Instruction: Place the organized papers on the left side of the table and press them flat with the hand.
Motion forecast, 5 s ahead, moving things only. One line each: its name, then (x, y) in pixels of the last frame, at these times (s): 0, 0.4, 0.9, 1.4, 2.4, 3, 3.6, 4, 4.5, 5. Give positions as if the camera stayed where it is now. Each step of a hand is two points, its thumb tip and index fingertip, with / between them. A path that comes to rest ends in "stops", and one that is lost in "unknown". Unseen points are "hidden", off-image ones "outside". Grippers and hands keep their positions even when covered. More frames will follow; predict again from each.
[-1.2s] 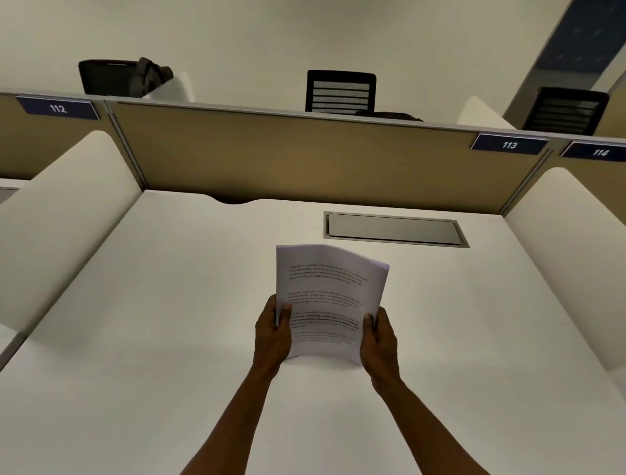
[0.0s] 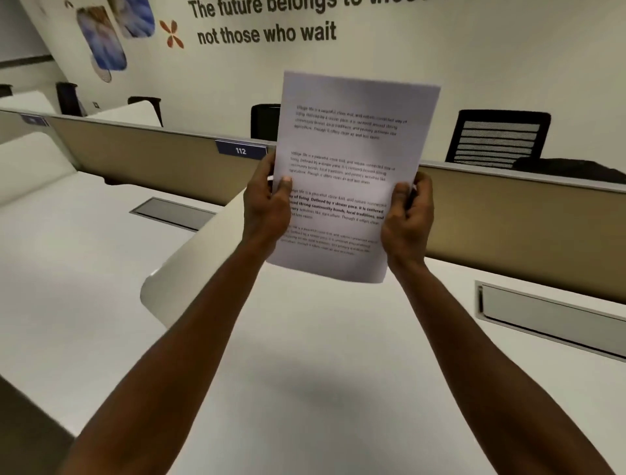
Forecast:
stack of printed white papers: (344, 182) (296, 199) (295, 244) (294, 255) stops
left hand: (284, 178)/(281, 156) (269, 189)/(271, 179) (279, 236)/(273, 229) (287, 250)/(272, 238) (288, 252)/(276, 240) (290, 258)/(278, 242) (289, 258)/(278, 242) (288, 257)/(277, 241) stops
right hand: (404, 183)/(398, 180) (333, 197)/(330, 196) (322, 241)/(325, 238) (308, 251)/(326, 248) (296, 259)/(316, 252) (292, 261)/(315, 251) stops

